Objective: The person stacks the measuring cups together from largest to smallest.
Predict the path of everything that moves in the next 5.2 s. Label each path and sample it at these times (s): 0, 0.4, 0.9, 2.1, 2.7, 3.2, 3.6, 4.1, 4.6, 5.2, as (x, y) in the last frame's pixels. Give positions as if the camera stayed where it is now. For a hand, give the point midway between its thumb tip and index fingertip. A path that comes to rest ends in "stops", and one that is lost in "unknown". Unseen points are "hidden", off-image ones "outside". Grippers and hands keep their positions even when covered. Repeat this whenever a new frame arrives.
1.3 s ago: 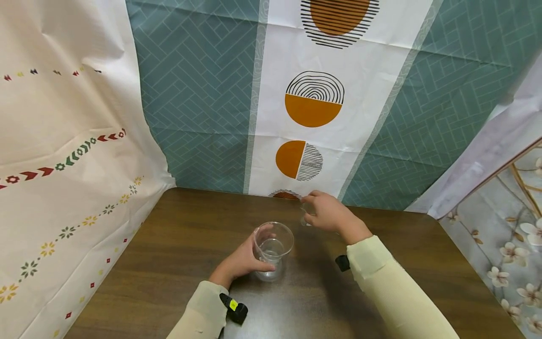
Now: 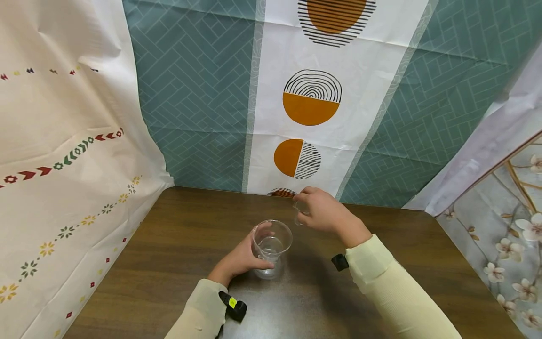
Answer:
medium clear measuring cup: (301, 213) (297, 216) (294, 216) (287, 221) (282, 224) (278, 231) (276, 232) (274, 236) (271, 238) (268, 240)
right hand: (293, 208) (289, 210) (287, 211) (278, 215) (273, 219) (269, 223) (267, 227) (266, 231) (263, 235) (262, 238)

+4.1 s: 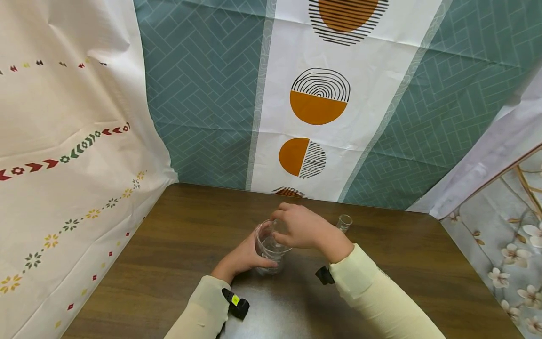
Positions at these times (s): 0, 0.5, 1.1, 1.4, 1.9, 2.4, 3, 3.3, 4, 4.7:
medium clear measuring cup: (279, 234) (275, 237) (273, 239) (271, 239) (271, 240) (270, 241) (269, 243) (269, 244) stops
right hand: (270, 229) (268, 233) (266, 236) (265, 238) (264, 242) (263, 243) stops

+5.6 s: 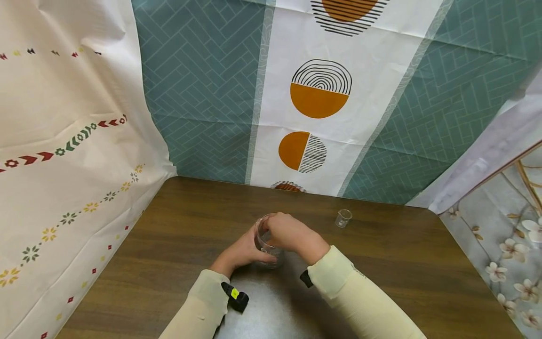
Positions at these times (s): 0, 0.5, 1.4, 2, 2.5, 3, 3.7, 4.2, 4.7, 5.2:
right hand: (262, 241) (262, 242) (262, 241) (261, 241) (262, 241) (262, 239) (260, 235) (262, 232) (261, 226) (262, 217)

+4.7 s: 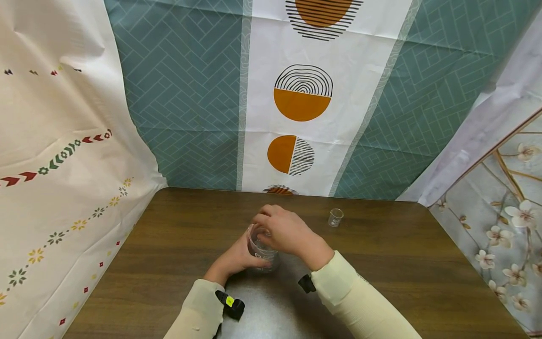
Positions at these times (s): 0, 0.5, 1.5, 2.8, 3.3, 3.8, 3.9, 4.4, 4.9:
right hand: (253, 231) (253, 223) (267, 207) (281, 204) unknown

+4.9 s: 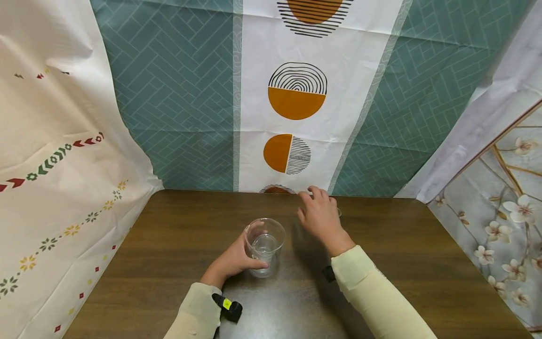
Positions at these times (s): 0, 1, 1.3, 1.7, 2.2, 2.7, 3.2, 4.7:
right hand: (297, 201) (306, 203) (308, 204) (312, 205) (316, 208) (319, 211) (324, 212) (327, 212)

